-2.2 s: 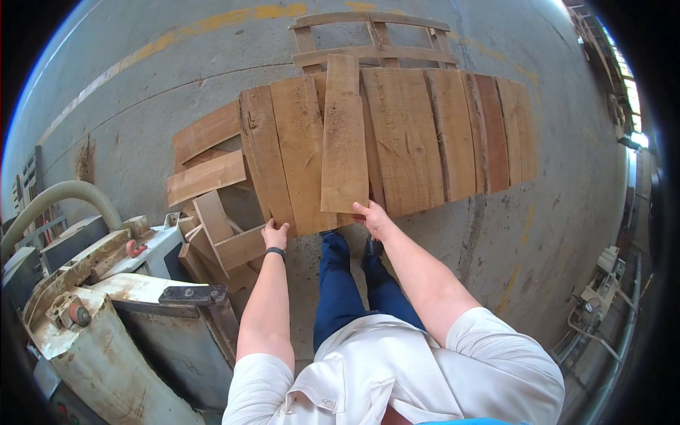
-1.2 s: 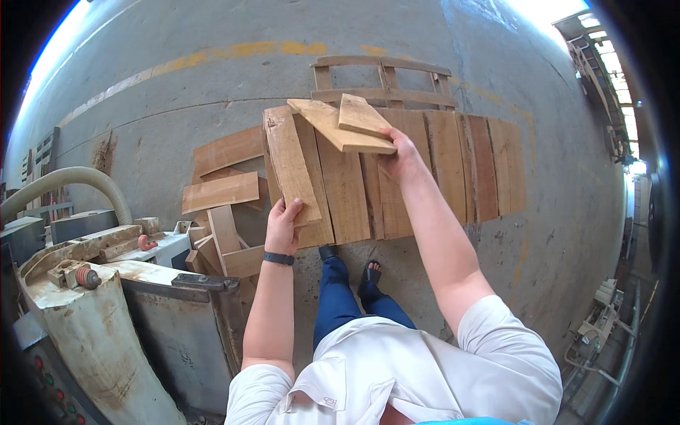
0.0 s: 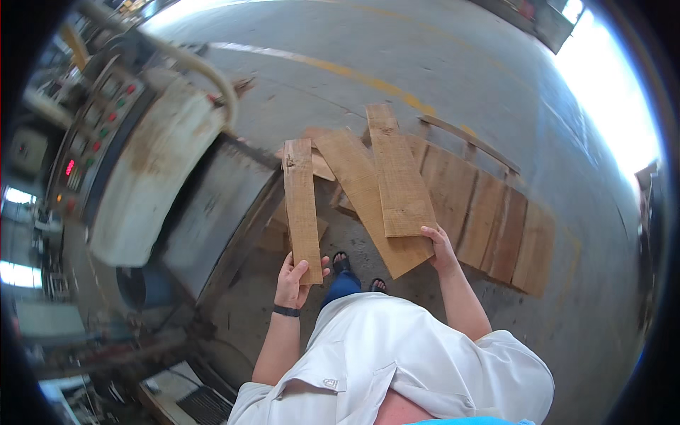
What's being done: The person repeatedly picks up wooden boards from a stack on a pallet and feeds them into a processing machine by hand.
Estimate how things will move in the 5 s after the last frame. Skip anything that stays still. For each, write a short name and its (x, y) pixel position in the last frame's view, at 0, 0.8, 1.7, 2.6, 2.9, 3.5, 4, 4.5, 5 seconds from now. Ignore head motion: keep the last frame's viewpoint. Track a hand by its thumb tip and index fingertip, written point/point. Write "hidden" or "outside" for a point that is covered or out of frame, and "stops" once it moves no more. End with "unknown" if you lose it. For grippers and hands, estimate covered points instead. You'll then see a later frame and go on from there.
narrow knotty wooden board: (301, 210) (167, 292) (177, 280) (170, 270) (169, 263) (157, 248) (150, 246) (141, 253) (141, 253)
straight light brown board: (397, 175) (182, 256) (203, 226) (182, 223) (182, 217) (170, 195) (161, 196) (159, 201) (159, 201)
long golden brown board: (362, 199) (228, 255) (225, 249) (225, 249) (225, 249) (225, 249) (225, 249) (214, 241) (210, 238)
left hand: (307, 261)/(308, 248) (231, 320)/(211, 307) (230, 310)/(223, 304) (241, 311)/(222, 293) (239, 308)/(223, 289) (204, 277)/(191, 260) (195, 261)/(184, 245) (205, 268)/(193, 258) (220, 299)/(209, 295)
right hand: (424, 229)/(418, 220) (261, 265)/(262, 256) (292, 230)/(296, 225) (280, 240)/(261, 231) (270, 235)/(252, 226) (232, 208)/(220, 204) (223, 201)/(210, 194) (246, 284)/(226, 283) (256, 296)/(241, 302)

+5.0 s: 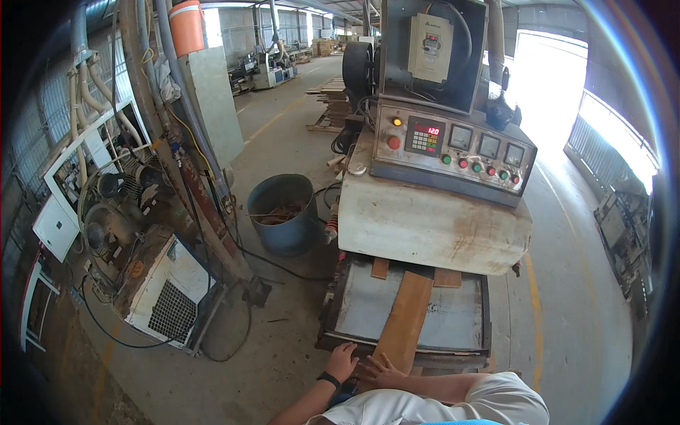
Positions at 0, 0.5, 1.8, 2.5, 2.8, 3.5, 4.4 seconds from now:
long golden brown board: (405, 319) (410, 288) hidden hidden hidden hidden hidden
left hand: (357, 358)/(355, 345) (356, 356)/(355, 343) (414, 411)/(417, 409) outside outside outside outside
right hand: (373, 387)/(359, 375) (405, 313)/(409, 295) outside outside outside outside unknown

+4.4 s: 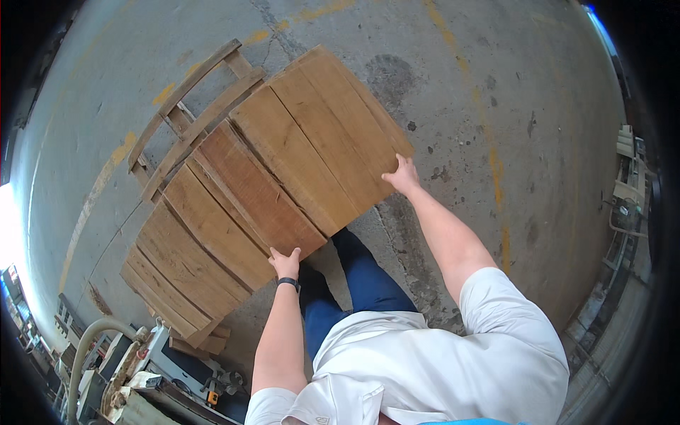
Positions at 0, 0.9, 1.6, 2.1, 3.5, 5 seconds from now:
reddish brown board: (258, 191) (240, 216) (210, 334) (262, 393) outside outside
wide light brown board: (343, 124) (350, 164) (366, 303) (420, 377) outside outside
left hand: (299, 250)/(269, 247) (266, 278)/(269, 274) (234, 343)/(219, 332) (260, 390)/(248, 378) outside (224, 418)/(213, 421)
right hand: (384, 177)/(400, 154) (396, 214)/(391, 209) (390, 320)/(398, 305) (406, 358)/(410, 343) outside/(221, 414) (201, 410)/(198, 414)

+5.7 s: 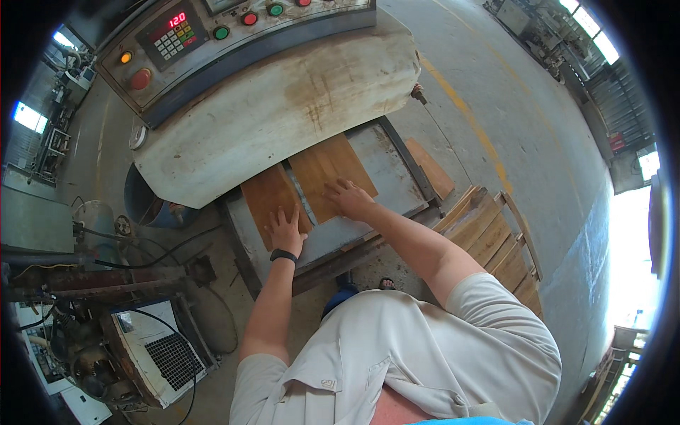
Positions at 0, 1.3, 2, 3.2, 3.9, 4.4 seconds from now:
wide cracked wooden board: (507, 268) (507, 268) (507, 268) (508, 287) (504, 284) (525, 290)
bark-edged wooden board: (514, 315) (514, 315) (514, 315) (522, 310) (519, 314) (541, 332)
left hand: (305, 237)/(295, 207) (361, 262)/(365, 244) (432, 333)/(440, 321) (462, 301)/(460, 281) (455, 300)/(447, 304) (489, 290)/(488, 284)
right hand: (342, 214)/(324, 195) (420, 294)/(421, 287) (389, 406)/(389, 404) (481, 334)/(488, 339) (477, 342)/(473, 341) (505, 351)/(507, 348)

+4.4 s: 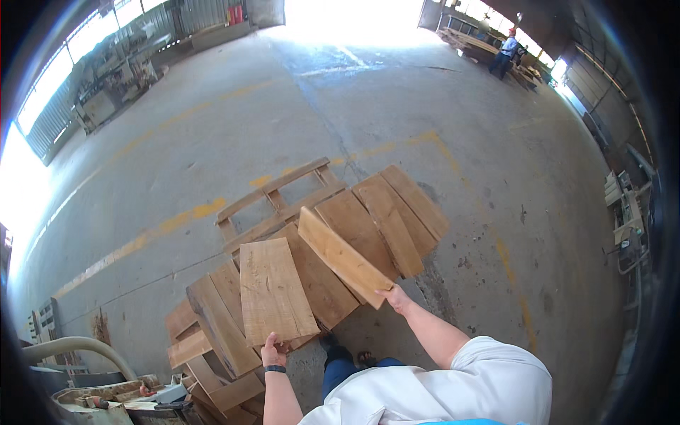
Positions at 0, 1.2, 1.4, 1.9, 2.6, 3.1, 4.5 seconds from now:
wide cracked wooden board: (274, 292) outside outside outside outside outside outside
bark-edged wooden board: (344, 256) (328, 370) (282, 414) outside outside outside outside
left hand: (276, 335)/(272, 330) outside outside outside outside outside outside
right hand: (376, 291)/(375, 282) (378, 376)/(368, 364) (339, 414)/(327, 403) outside outside outside outside

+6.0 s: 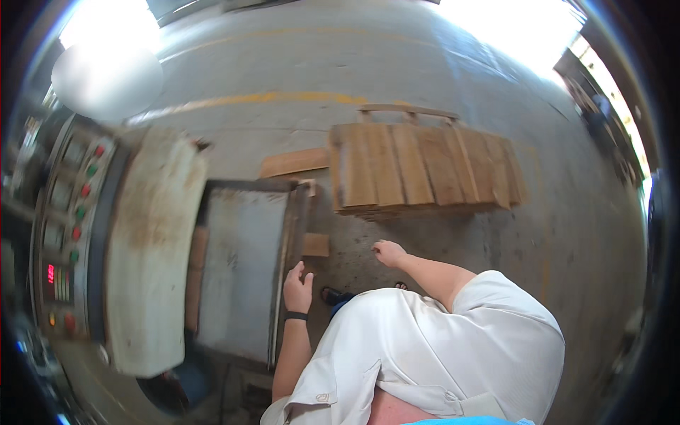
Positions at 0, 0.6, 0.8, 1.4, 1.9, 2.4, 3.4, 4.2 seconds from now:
tapered light brown board: (496, 172) (496, 172) (496, 172) (496, 172) (496, 172) (495, 170) (519, 167) (528, 195)
wide tan wooden board: (476, 165) (476, 165) (476, 165) (476, 165) (476, 165) (471, 164) (488, 145) (474, 176)
left hand: (309, 275)/(301, 263) (446, 252)/(445, 240) (463, 247)/(463, 237) (485, 210)/(482, 205) (482, 197)/(475, 202) (471, 201)/(467, 211) (476, 173)/(482, 157) (465, 198)/(459, 192)
right hand: (378, 255)/(373, 251) (460, 330)/(459, 326) (462, 325)/(462, 322) (491, 272)/(490, 270) (500, 223)/(497, 225) (501, 210)/(494, 214) (525, 206)/(527, 199) (532, 223)/(530, 221)

